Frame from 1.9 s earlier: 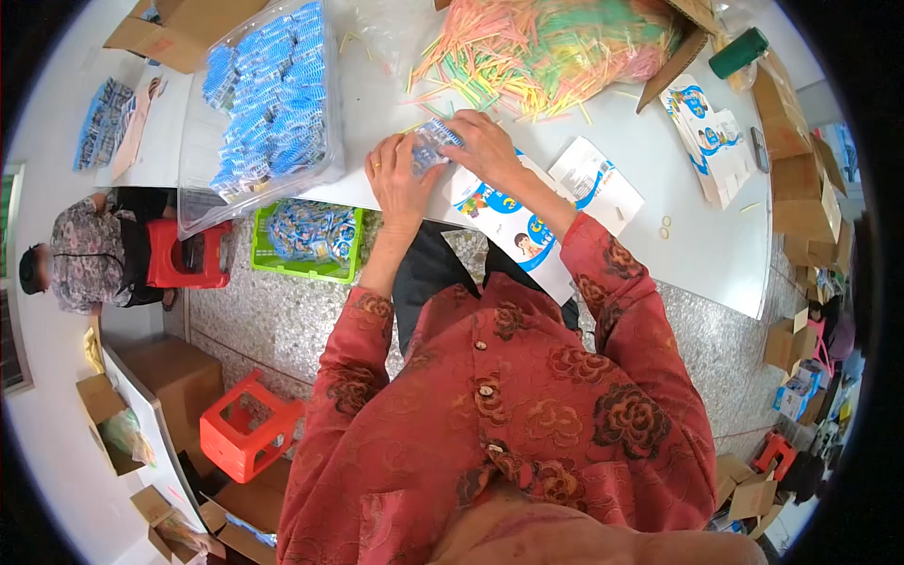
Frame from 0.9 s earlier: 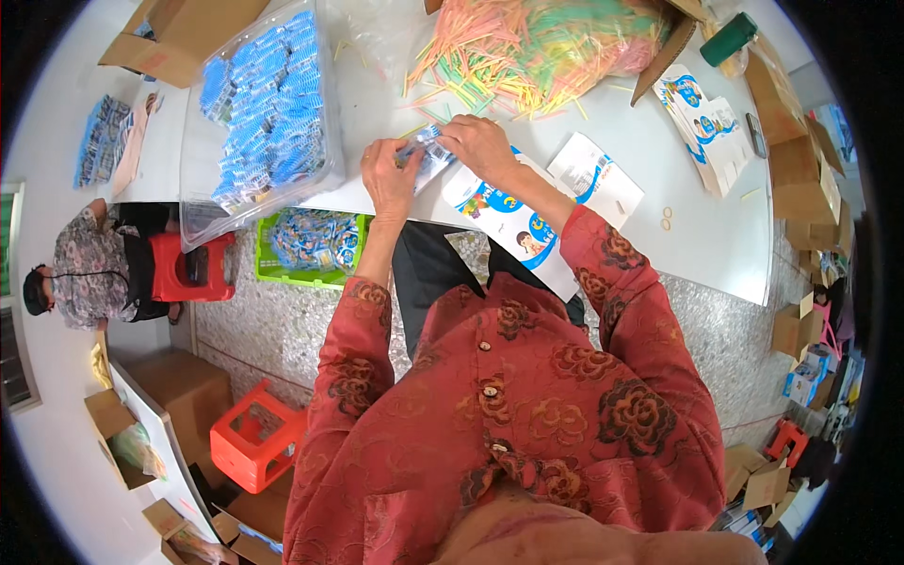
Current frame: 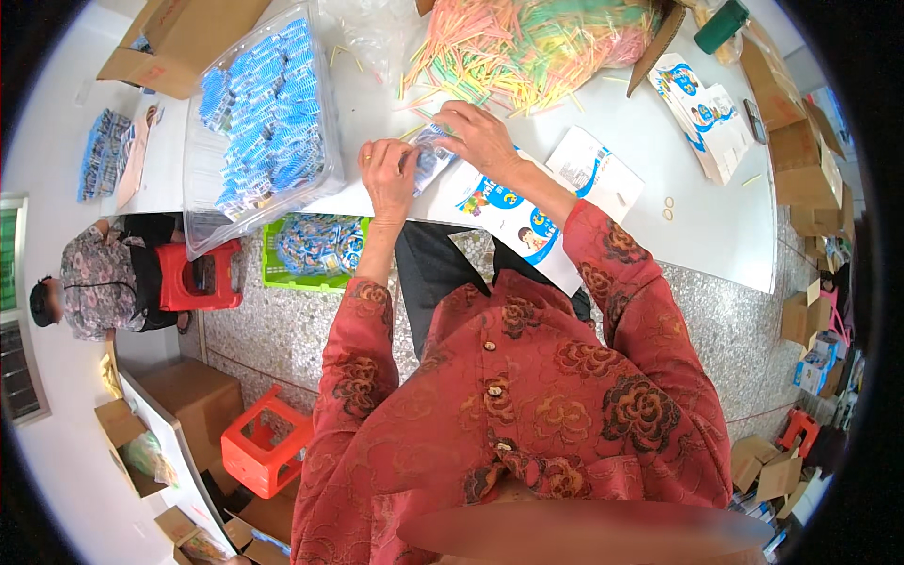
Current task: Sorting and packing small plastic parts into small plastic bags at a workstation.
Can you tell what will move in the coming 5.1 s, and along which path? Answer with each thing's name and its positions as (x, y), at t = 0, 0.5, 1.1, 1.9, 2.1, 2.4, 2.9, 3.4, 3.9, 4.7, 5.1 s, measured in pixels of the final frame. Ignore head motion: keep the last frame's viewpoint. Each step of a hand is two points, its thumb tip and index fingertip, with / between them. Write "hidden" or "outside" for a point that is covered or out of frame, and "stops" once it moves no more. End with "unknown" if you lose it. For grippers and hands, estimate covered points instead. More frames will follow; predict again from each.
small clear bag with blue striped edges: (428, 143) (447, 177) (465, 226) (459, 221) (450, 218) (450, 215) (456, 213) (463, 216) (461, 215) (479, 203) (488, 200)
bunch of yellow plastic sticks: hidden hidden hidden hidden hidden hidden hidden hidden (544, 91) (543, 110) (538, 149)
left hand: (412, 153)/(406, 153) (437, 188)/(427, 188) (468, 227)/(455, 230) (455, 224)/(447, 228) (450, 221)/(440, 232) (450, 219)/(440, 227) (456, 218)/(445, 225) (462, 221)/(454, 226) (462, 219)/(455, 219) (474, 209)/(466, 210) (484, 209)/(472, 210)
right hand: (437, 138)/(443, 125) (454, 173)/(455, 157) (494, 227)/(486, 208) (510, 172)/(500, 157) (562, 108)/(554, 98) (556, 102)/(540, 92) (554, 103)/(541, 96) (548, 108)/(544, 99) (555, 98)/(536, 91) (534, 114)/(529, 105) (528, 159)/(518, 152)

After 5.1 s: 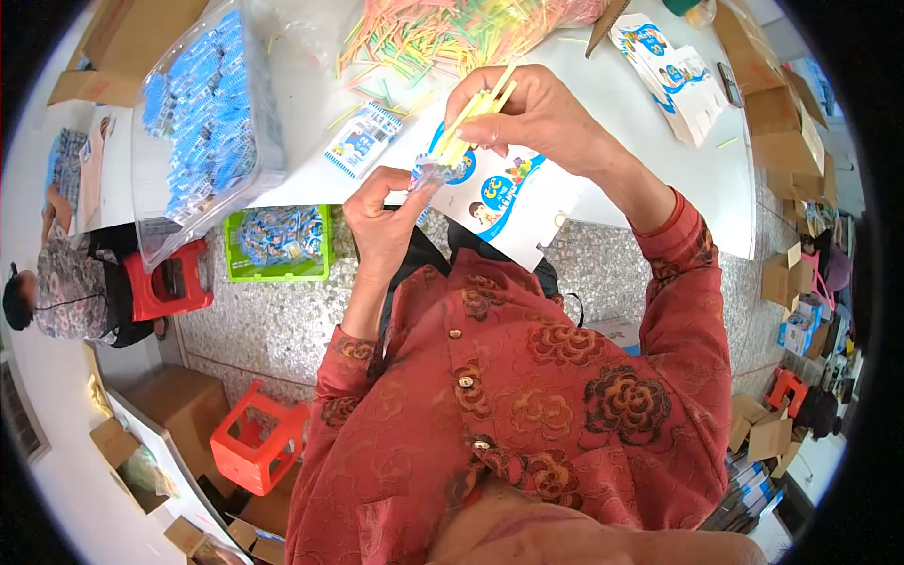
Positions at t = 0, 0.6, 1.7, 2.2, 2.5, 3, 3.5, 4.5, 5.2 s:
small clear bag with blue striped edges: (431, 177) (435, 175) (443, 174) (445, 159) (461, 143) (441, 131) (416, 146) (307, 101) (542, 106)
bunch of yellow plastic sticks: (473, 119) (467, 145) (463, 121) (468, 118) (469, 146) (446, 143) (418, 158) (312, 105) (542, 119)
left hand: (428, 187)/(415, 189) (427, 184)/(417, 187) (434, 188)/(416, 187) (438, 169)/(433, 164) (446, 146)/(448, 138) (403, 124)/(423, 119) (433, 148)/(429, 131) (317, 105)/(308, 108) (490, 128)/(488, 117)
right hand: (461, 131)/(450, 124) (457, 149)/(447, 141) (446, 129)/(436, 125) (445, 135)/(438, 127) (451, 101)/(440, 95) (455, 99)/(438, 64) (458, 129)/(461, 125) (479, 136)/(470, 123) (502, 121)/(504, 114)

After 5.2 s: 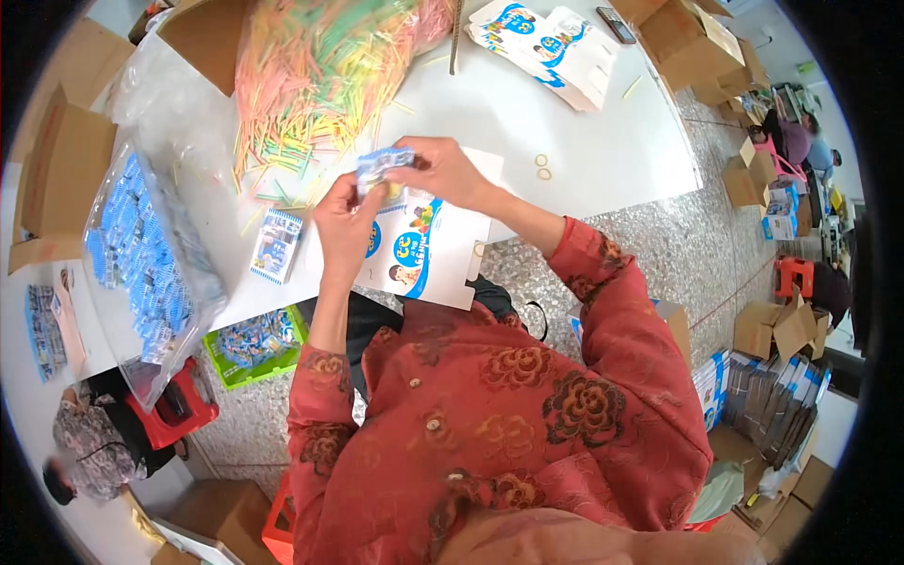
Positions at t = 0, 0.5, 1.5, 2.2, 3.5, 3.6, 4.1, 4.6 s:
small clear bag with blue striped edges: (384, 172) (474, 128) (528, 80) stops
bunch of yellow plastic sticks: (388, 185) (472, 133) hidden (529, 80) stops
small clear bag with blue striped edges: (277, 243) (277, 243) (277, 232) (277, 235) (294, 255) (297, 257) (305, 265) (320, 268)
left hand: (378, 188)/(373, 178) (263, 221)/(243, 208) (266, 230)/(251, 224) (263, 227)/(254, 228) (295, 253)/(283, 270) (298, 255)/(286, 271) (315, 266)/(303, 270) (314, 269)/(303, 277)
right hand: (387, 177)/(387, 168) (478, 122)/(481, 123) (525, 68)/(528, 46) (325, 193)/(314, 178) (304, 244)/(305, 226) (305, 240)/(303, 226) (316, 241)/(302, 240) (318, 256)/(305, 245)

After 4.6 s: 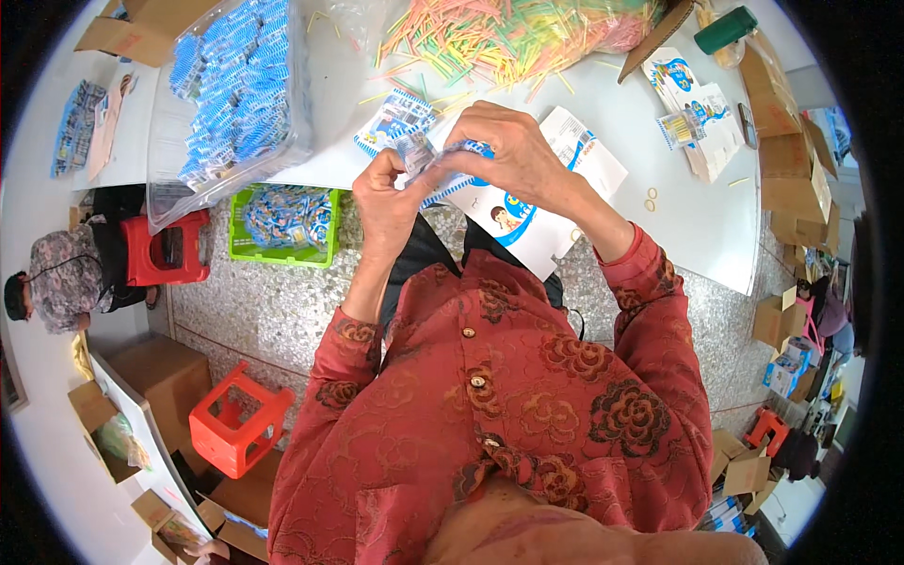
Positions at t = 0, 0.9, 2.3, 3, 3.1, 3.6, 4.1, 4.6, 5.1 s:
small clear bag with blue striped edges: (449, 172) (476, 138) (470, 165) (459, 183) (458, 183) (437, 178) (425, 186) (420, 187) (429, 191)
small clear bag with blue striped edges: (415, 153) (397, 117) stops
left hand: (429, 173)/(416, 174) (397, 100)/(378, 83) (462, 180)/(447, 182) (459, 191)/(451, 185) (458, 191)/(450, 185) (431, 190)/(420, 193) (422, 196)/(412, 198) (420, 197)/(409, 203) (428, 200)/(417, 205)
right hand: (454, 159)/(449, 144) (475, 126)/(482, 117) (482, 177)/(482, 158) (472, 191)/(469, 177) (471, 191)/(468, 177) (459, 74)/(464, 61) (446, 53)/(446, 51) (432, 60)/(430, 57) (466, 55)/(482, 51)

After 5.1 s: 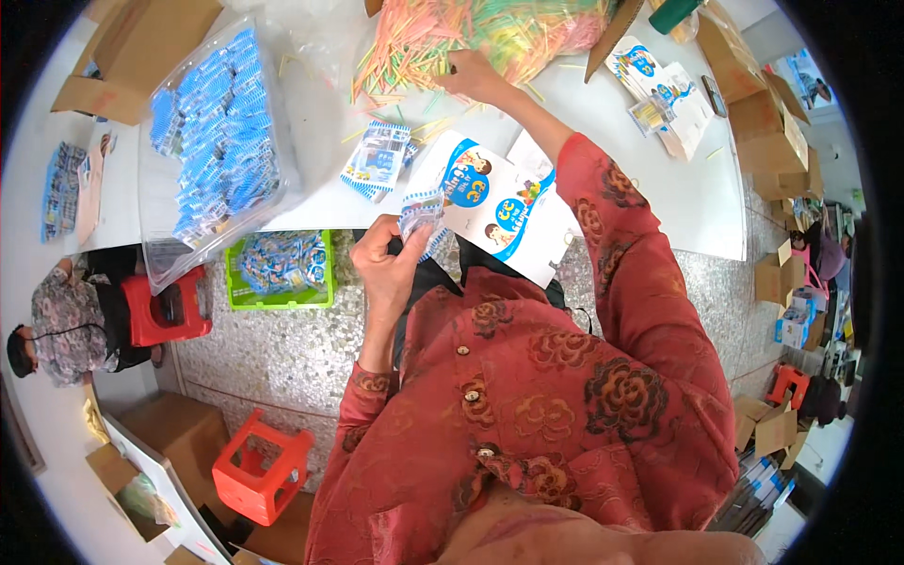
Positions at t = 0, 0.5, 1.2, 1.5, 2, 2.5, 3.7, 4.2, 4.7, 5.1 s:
small clear bag with blue striped edges: (422, 219) (445, 206) (500, 172) (509, 173) (502, 154) (515, 132) (490, 138) (553, 119) (643, 113) (645, 116)
bunch of yellow and green plastic sticks: (448, 72) (492, 108) (563, 119) (559, 121) (544, 114) (521, 120) (490, 146) (550, 126) (640, 116) (643, 118)
left hand: (423, 228)/(413, 234) (438, 217)/(428, 224) (481, 187)/(468, 188) (489, 185)/(476, 187) (489, 167)/(481, 170) (489, 154)/(479, 158) (452, 138)/(460, 146) (451, 154)/(450, 139) (326, 164)/(315, 150) (362, 169)/(337, 154)
right hand: (436, 79)/(450, 73) (476, 121)/(476, 111) (520, 142)/(510, 134) (517, 147)/(510, 138) (508, 135)/(503, 123) (509, 89)/(488, 99) (493, 125)/(490, 126) (556, 115)/(550, 116) (653, 115)/(650, 116) (665, 120)/(671, 111)

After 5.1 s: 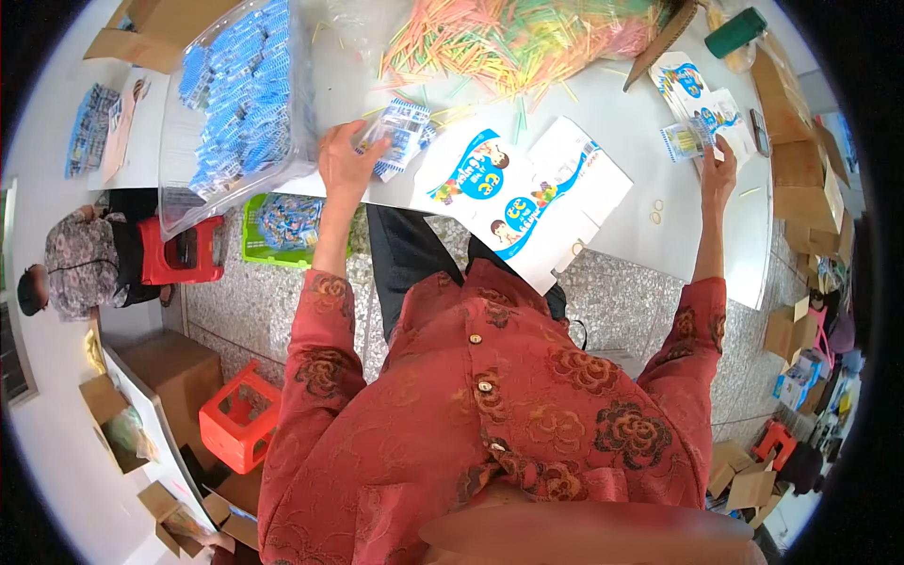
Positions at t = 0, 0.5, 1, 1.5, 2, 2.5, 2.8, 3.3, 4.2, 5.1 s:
small clear bag with blue striped edges: (397, 133) (398, 131) (392, 131) (409, 144) (432, 157) (433, 174) (447, 204) (471, 208) (451, 197) (443, 196)
left hand: (382, 143)/(359, 126) (386, 146)/(368, 129) (389, 145)/(368, 128) (404, 149)/(399, 151) (424, 164)/(413, 168) (430, 173)/(420, 180) (441, 204)/(434, 205) (463, 207)/(455, 203) (445, 210)/(436, 210) (440, 208)/(433, 210)
right hand: (707, 147)/(715, 139) (535, 113)/(531, 98) (419, 112)/(427, 108) (422, 120)/(427, 116) (436, 146)/(442, 130) (463, 163)/(453, 137) (483, 214)/(467, 206) (491, 192)/(489, 182) (507, 92)/(501, 84) (520, 72)/(518, 64)

